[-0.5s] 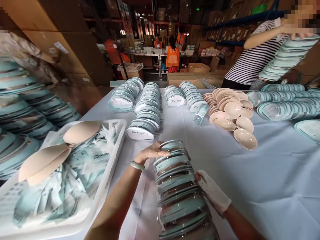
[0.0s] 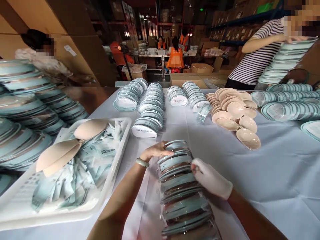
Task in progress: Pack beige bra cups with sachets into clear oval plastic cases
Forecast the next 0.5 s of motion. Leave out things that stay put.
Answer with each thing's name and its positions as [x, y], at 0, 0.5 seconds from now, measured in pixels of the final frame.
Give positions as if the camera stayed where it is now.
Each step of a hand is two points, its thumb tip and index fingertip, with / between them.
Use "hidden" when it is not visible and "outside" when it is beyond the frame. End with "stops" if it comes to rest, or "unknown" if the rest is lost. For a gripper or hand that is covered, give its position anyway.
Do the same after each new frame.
stack of clear oval cases: [182, 189] [182, 197]
right hand: [189, 174]/[188, 174] [200, 187]/[190, 186]

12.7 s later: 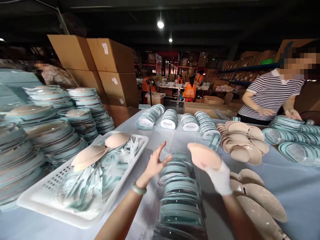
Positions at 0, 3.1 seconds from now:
left hand: [172, 157]/[166, 143] [173, 167]/[174, 155]
right hand: [200, 160]/[196, 155] [196, 172]/[190, 164]

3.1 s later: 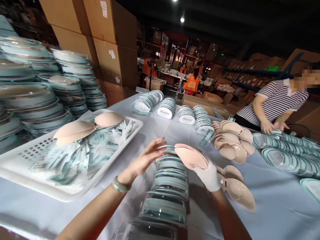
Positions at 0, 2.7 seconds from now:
left hand: [167, 154]/[169, 143] [166, 185]/[166, 159]
right hand: [187, 162]/[182, 154] [196, 181]/[193, 178]

